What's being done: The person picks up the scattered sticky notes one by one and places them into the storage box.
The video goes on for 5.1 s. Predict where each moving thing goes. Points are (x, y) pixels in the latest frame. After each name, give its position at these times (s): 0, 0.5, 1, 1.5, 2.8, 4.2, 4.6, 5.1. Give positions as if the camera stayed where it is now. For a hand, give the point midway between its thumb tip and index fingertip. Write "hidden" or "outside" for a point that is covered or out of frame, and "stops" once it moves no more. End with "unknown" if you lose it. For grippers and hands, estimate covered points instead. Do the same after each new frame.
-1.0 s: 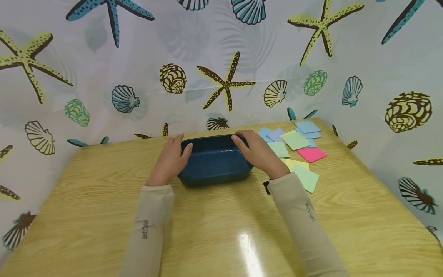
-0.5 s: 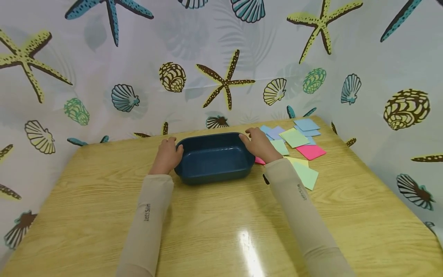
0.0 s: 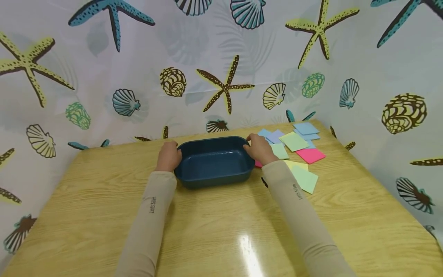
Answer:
dark blue storage box: (214, 162) (214, 163) (214, 167) (215, 173) (217, 178) stops
left hand: (182, 147) (182, 150) (182, 153) (182, 159) (184, 165) stops
right hand: (246, 143) (247, 145) (249, 149) (251, 155) (254, 158) (274, 151) (275, 150) (279, 143)

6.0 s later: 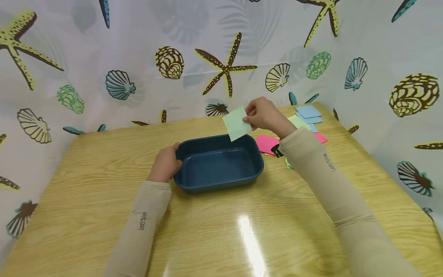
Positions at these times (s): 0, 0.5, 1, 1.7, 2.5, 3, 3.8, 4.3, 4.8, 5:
light green sticky note pad: (237, 123) (211, 153) (200, 163) (195, 170) stops
right hand: (245, 120) (218, 143) (205, 151) (202, 161) (202, 163) (202, 163) (211, 137) (255, 121) (267, 131) (265, 137)

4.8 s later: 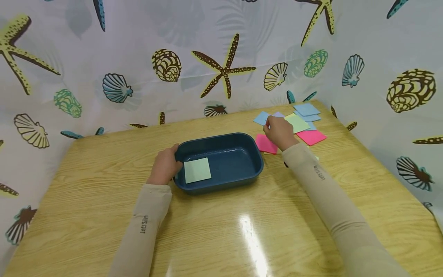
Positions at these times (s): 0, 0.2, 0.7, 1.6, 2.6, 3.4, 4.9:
pink sticky note pad: (267, 144) (267, 144) (266, 144) (266, 142) (260, 128) (216, 135) (194, 164)
right hand: (266, 128) (264, 134) (263, 143) (263, 137) (261, 119) (220, 125) (200, 154)

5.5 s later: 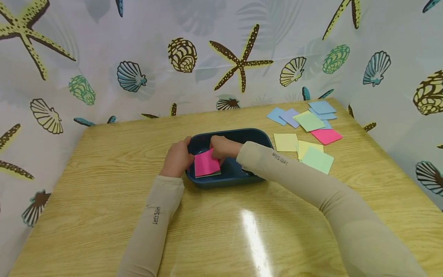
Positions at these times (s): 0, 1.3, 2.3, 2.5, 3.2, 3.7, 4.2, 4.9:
light green sticky note pad: (309, 121) (309, 121) (309, 121) (309, 121) (309, 121) (306, 119) (307, 120) (305, 112)
right hand: (214, 152) (214, 159) (229, 130) (251, 115) (304, 116) (312, 123) (314, 123) (315, 115)

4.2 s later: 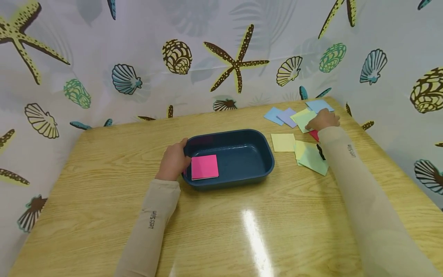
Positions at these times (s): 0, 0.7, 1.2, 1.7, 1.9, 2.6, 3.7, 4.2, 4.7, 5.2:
light green sticky note pad: (304, 119) (301, 112) (278, 101) (244, 115) (234, 127) (205, 160) (203, 166) stops
right hand: (311, 123) (311, 115) (286, 101) (254, 113) (243, 119) (216, 152) (214, 156) (213, 160) (214, 163) (214, 164)

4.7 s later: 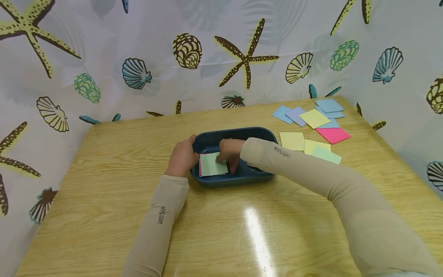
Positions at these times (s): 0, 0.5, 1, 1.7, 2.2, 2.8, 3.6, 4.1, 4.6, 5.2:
yellow sticky note pad: (314, 119) (314, 119) (314, 119) (314, 119) (311, 116) (313, 119) (305, 114) (275, 103) (236, 134) (218, 155)
right hand: (222, 160) (222, 161) (223, 142) (301, 102) (308, 116) (316, 112) (302, 102) (274, 95) (238, 123) (222, 144)

